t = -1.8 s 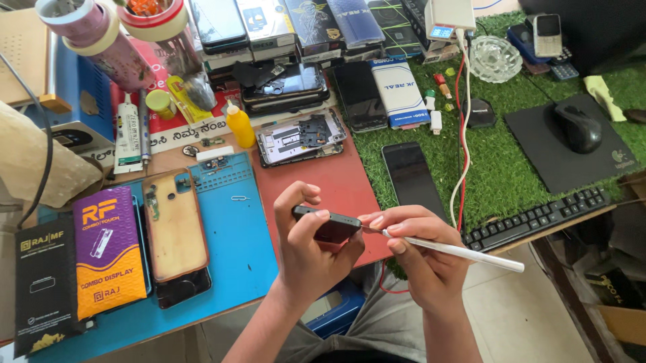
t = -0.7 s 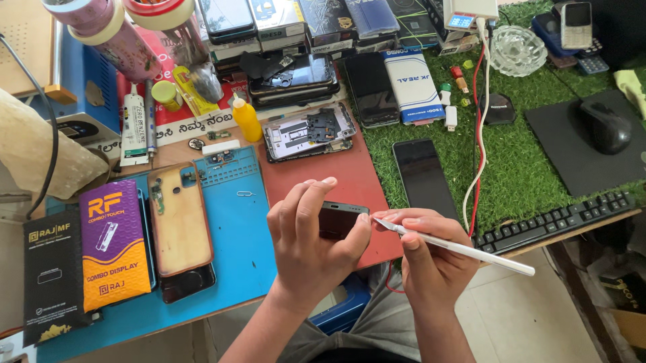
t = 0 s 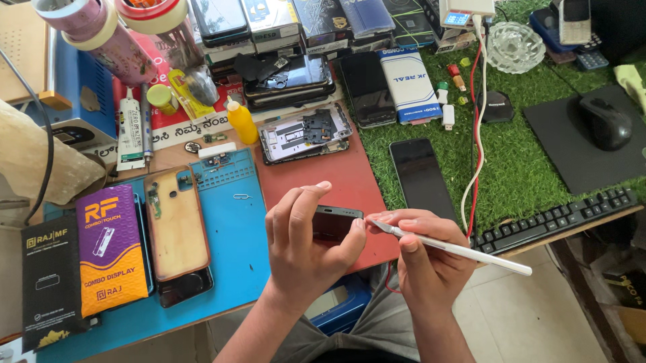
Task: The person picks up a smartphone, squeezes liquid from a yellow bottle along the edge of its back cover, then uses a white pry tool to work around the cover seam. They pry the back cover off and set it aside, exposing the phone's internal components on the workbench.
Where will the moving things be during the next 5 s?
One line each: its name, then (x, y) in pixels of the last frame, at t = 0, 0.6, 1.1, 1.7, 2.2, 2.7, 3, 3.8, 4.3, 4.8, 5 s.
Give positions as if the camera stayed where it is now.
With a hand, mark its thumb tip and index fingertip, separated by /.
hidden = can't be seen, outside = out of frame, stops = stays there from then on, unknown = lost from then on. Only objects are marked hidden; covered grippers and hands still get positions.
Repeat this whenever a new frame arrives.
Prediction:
dark smartphone: (336, 219) (336, 217) (333, 211) (342, 214) (343, 215) (343, 218) (342, 219) (343, 223) (342, 229) stops
white pry tool: (454, 248) (457, 247) (454, 245) (437, 259) (436, 263) (437, 281) (443, 275) (461, 244) (459, 225) (453, 216) (451, 215)
left hand: (353, 218)/(362, 221) (353, 221)/(364, 220) (359, 223)/(352, 215) (362, 225)/(333, 213) (364, 225)/(335, 211) (361, 227)/(336, 216) (361, 227)/(335, 220) (359, 231)/(335, 225) (360, 236)/(334, 231) (362, 238)/(336, 236) (361, 239)/(341, 238)
right hand: (408, 239)/(407, 225) (409, 234)/(409, 223) (407, 232)/(409, 222) (395, 241)/(402, 229) (393, 242)/(401, 231) (387, 245)/(400, 241) (390, 246)/(400, 238) (389, 240)/(396, 232) (393, 241)/(391, 236) stops

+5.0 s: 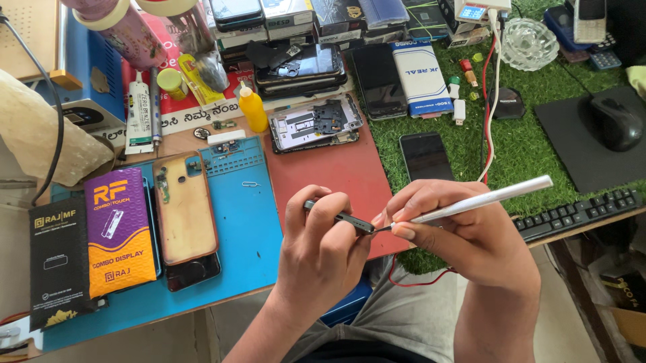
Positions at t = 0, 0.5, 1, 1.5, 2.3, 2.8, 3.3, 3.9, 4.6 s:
dark smartphone: (351, 221) (343, 221) stops
white pry tool: (464, 206) (458, 203) (455, 204) (452, 205) (468, 253) (441, 299) (429, 306) (431, 299) (460, 260)
left hand: (371, 229)/(352, 227) (354, 239)/(357, 242) (350, 233)/(360, 241) (348, 230)/(360, 241) (343, 233)/(361, 240) (347, 239)/(346, 238) (360, 237)/(340, 233) (355, 237)/(336, 236) (358, 237)/(331, 239)
right hand: (402, 231)/(401, 221) (399, 230)/(398, 222) (395, 231)/(396, 224) (395, 234)/(395, 226) (401, 246)/(403, 235) (389, 266)/(402, 254) (382, 264)/(399, 253) (377, 257)/(393, 246) (388, 250)/(394, 238)

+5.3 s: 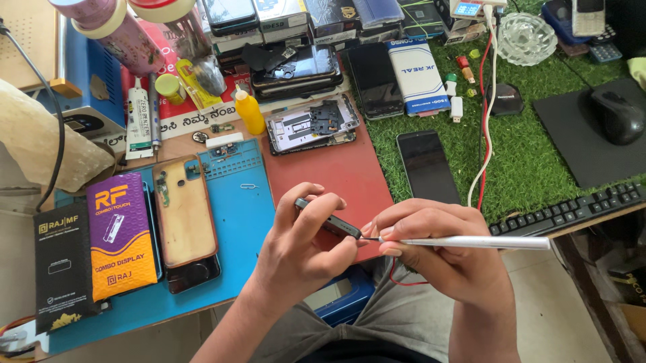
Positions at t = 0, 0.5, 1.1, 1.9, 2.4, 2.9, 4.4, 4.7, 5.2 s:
dark smartphone: (336, 224) (330, 227) (330, 229) (325, 232) (323, 232) (323, 229) (346, 220) (346, 220) (340, 215)
white pry tool: (457, 242) (449, 248) (453, 263) (417, 316) (399, 317) (426, 293) (434, 264) (433, 272) (419, 265)
left hand: (346, 240)/(349, 245) (340, 229)/(349, 249) (333, 235)/(355, 252) (325, 238)/(349, 256) (325, 240)/(343, 258) (350, 245)/(315, 250) (356, 230)/(347, 209) (358, 231)/(347, 208) (352, 241)/(340, 218)
right hand: (385, 252)/(391, 237) (380, 256)/(383, 244) (380, 262)/(384, 250) (367, 279)/(383, 268) (358, 272)/(373, 269) (361, 264)/(374, 253) (379, 246)/(385, 237) (377, 246)/(384, 236) (370, 249)/(375, 240)

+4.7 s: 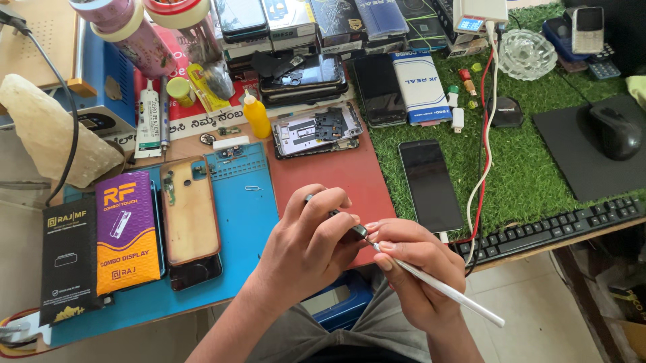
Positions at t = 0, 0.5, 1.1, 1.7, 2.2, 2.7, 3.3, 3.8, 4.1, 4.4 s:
dark smartphone: (349, 228) (344, 223) (344, 224) (345, 228) (348, 234) (347, 238) (347, 242) (364, 228) (371, 223) (371, 223)
white pry tool: (434, 282) (420, 275) (414, 278) (421, 284) (429, 298) (424, 302) (429, 307) (481, 280) (489, 268) (484, 276)
left hand: (361, 240)/(351, 217) (354, 249)/(344, 226) (345, 255)/(341, 222) (353, 248)/(339, 221) (370, 253)/(342, 226) (366, 253)/(339, 224) (369, 252)/(338, 234) (392, 245)/(360, 235) (397, 242)/(357, 224) (398, 240)/(354, 223)
right hand: (379, 255)/(386, 245) (372, 258)/(378, 249) (363, 254)/(371, 246) (364, 258)/(375, 246) (366, 269)/(377, 255) (358, 280)/(377, 258) (358, 284)/(382, 259) (406, 259)/(409, 248) (435, 246)/(414, 241) (422, 253)/(420, 241)

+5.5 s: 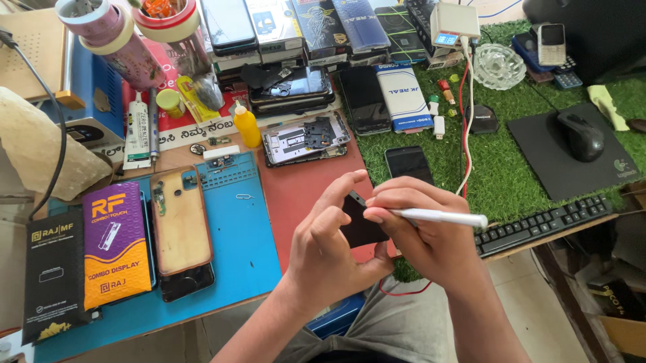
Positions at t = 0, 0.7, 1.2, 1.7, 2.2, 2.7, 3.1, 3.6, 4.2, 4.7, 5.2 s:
dark smartphone: (359, 222) (351, 221) (347, 215) (351, 210) (345, 213) (304, 240) (293, 259) (288, 260) (293, 261) (301, 259) (312, 240)
black phone back cover: (359, 225) (351, 223) (347, 215) (345, 207) (350, 207) (306, 226) (303, 230) (302, 226) (317, 223) (328, 213) (346, 195)
white pry tool: (429, 215) (391, 189) (389, 160) (415, 145) (451, 223) (423, 246) (369, 247) (360, 256) (377, 250) (386, 243) (399, 232)
left hand: (388, 236)/(342, 216) (382, 238)/(331, 209) (380, 234)/(321, 202) (337, 244)/(329, 193) (318, 216)/(324, 195) (342, 245)/(309, 218) (321, 259)/(299, 230) (316, 265)/(277, 244) (324, 276)/(274, 266) (327, 275)/(273, 270) (327, 267)/(275, 225)
right hand: (372, 214)/(373, 206) (339, 194)/(340, 184) (341, 176)/(343, 176) (375, 162)/(373, 174) (406, 216)/(395, 211) (393, 240)/(375, 229) (326, 258)/(332, 232) (322, 245)/(325, 228) (336, 233)/(344, 218) (348, 223)/(356, 211) (363, 205)/(373, 196)

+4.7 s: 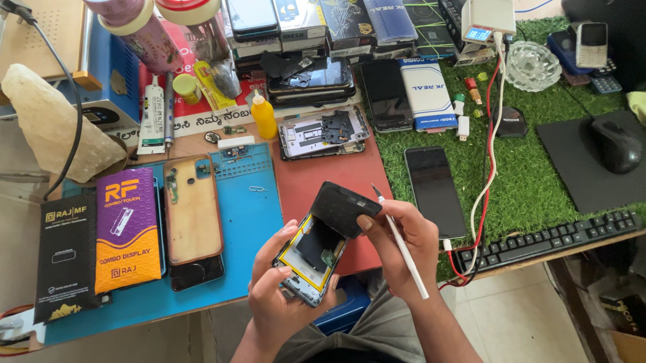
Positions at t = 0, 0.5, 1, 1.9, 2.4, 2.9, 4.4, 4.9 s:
dark smartphone: (313, 256) (324, 236) (343, 227) (348, 227) (349, 226) (350, 227) (350, 211) (350, 211)
black phone back cover: (343, 210) (362, 193) (396, 178) (420, 159) (433, 162) (431, 162) (421, 178) (353, 184)
white pry tool: (402, 245) (416, 234) (452, 227) (480, 197) (500, 190) (490, 184) (489, 213) (448, 206)
left hand: (338, 273)/(285, 266) (338, 265)/(288, 219) (341, 262)/(305, 212) (342, 263)/(306, 218) (340, 263)/(306, 217) (340, 264)/(307, 219) (361, 240)/(318, 213) (316, 218)/(317, 199)
right hand: (363, 222)/(372, 210) (380, 204)/(391, 196) (413, 191)/(425, 184) (444, 158)/(458, 151) (469, 158)/(481, 154) (464, 155)/(477, 156) (462, 176)/(474, 172) (422, 180)/(422, 171)

